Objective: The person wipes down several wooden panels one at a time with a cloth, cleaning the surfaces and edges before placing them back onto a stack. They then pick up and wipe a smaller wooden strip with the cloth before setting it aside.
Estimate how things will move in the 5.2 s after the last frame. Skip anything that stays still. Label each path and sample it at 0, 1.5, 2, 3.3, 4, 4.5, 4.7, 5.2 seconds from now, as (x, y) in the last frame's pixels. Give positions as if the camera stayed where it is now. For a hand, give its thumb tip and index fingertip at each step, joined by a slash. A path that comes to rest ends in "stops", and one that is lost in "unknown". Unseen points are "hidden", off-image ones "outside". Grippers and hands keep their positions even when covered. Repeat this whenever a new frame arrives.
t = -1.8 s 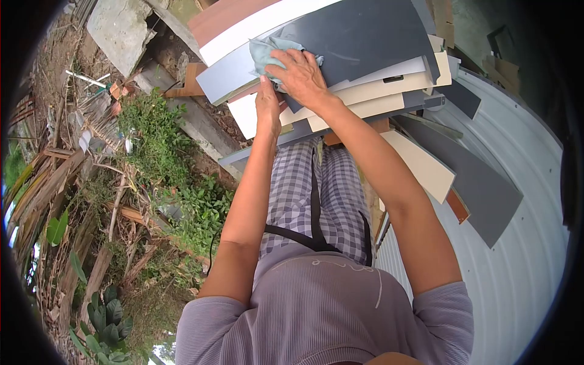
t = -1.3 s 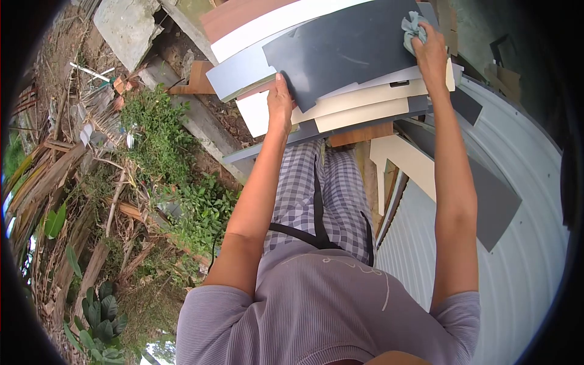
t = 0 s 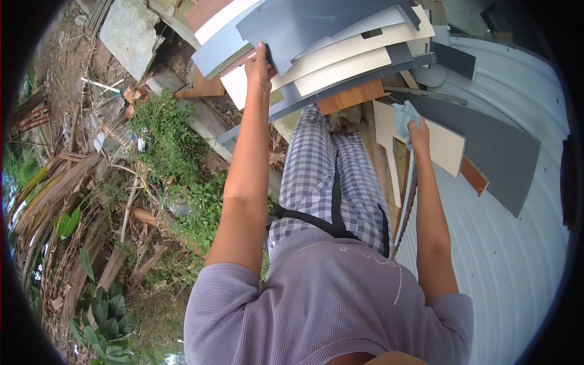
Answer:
light blue cloth: (406, 120) (391, 147) (392, 158) (293, 102) (288, 128) (313, 76) (262, 140) (374, 64)
dark gray notched panel: (315, 18) (239, 11) (198, 21) stops
long white panel: (354, 32) (354, 32) (317, 45) (281, 136) (264, 136) (272, 152) (280, 153) (313, 161)
left hand: (261, 43)/(270, 52) (212, 14)/(209, 19) (275, 83)/(262, 58) (257, 187)/(280, 183) (252, 187)/(263, 176) (252, 205)/(262, 192) (253, 206)/(262, 191) (255, 216)/(260, 203)
right hand: (410, 121)/(411, 113) (396, 151)/(397, 142) (396, 162)/(399, 152) (299, 119)/(297, 105) (285, 128)/(291, 117) (318, 62)/(306, 64) (285, 132)/(275, 137) (389, 68)/(370, 64)

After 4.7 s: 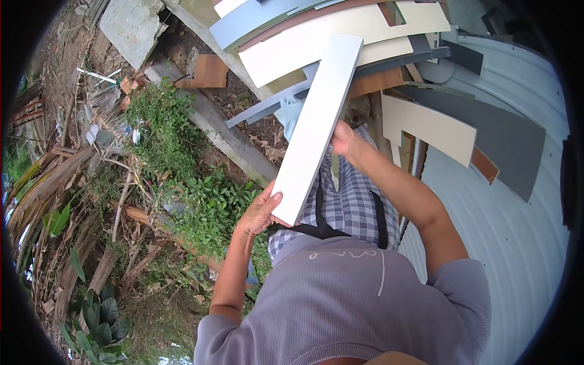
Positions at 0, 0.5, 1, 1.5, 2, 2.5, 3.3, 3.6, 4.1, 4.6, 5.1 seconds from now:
light blue cloth: (290, 116) (412, 45) (339, 127) (440, 108) (414, 169) (400, 148) (398, 154) (397, 157) (418, 172) (442, 168) (383, 133)
long white panel: (317, 128) (349, 140) (351, 110) (314, 153) outside stops
small cream wooden strip: (376, 52) (376, 52) (376, 52) (376, 52) (376, 52) (376, 52) (376, 52) (376, 52) (384, 63) (387, 70) (460, 159)
left hand: (280, 191)/(287, 176) (280, 205)/(283, 190) (278, 183)/(272, 164) (193, 204)/(190, 167) (230, 14)/(241, 11) (233, 3)/(234, 13) (294, 80)/(292, 81) (328, 70)/(333, 79) (326, 67)/(343, 82) (339, 75)/(341, 77) (377, 128)/(375, 118)
right hand: (318, 108)/(305, 114) (425, 52)/(409, 45) (340, 152)/(348, 123) (442, 108)/(447, 107) (420, 168)/(423, 164) (405, 148)/(406, 145) (403, 154)/(406, 150) (402, 158)/(405, 153) (423, 173)/(424, 169) (446, 170)/(447, 165) (392, 150)/(395, 137)

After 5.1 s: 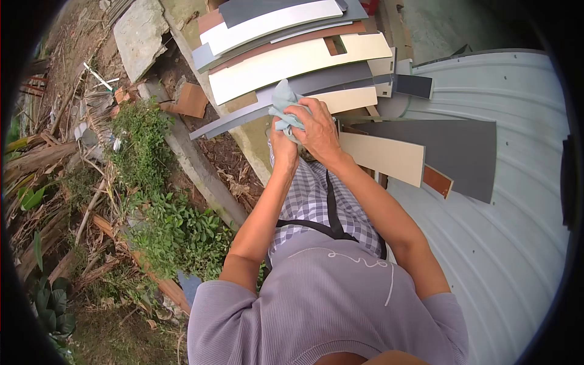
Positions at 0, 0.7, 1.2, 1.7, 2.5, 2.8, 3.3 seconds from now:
light blue cloth: (287, 109) (365, 143) (366, 175) (400, 166) (366, 149) (334, 134) (296, 75)
small cream wooden strip: (336, 101) (355, 123) (378, 165) (361, 186) (275, 199) (198, 214) (178, 239)
left hand: (290, 115)/(291, 110) (335, 162)/(343, 143) (352, 203)/(346, 172) (361, 218)/(359, 190) (278, 212)/(284, 197) (205, 212)/(210, 207) (184, 237)/(191, 236)
right hand: (298, 127)/(294, 110) (376, 125)/(357, 120) (383, 172)/(374, 161) (408, 160)/(404, 150) (368, 143)/(367, 138) (342, 126)/(336, 124) (291, 69)/(309, 79)

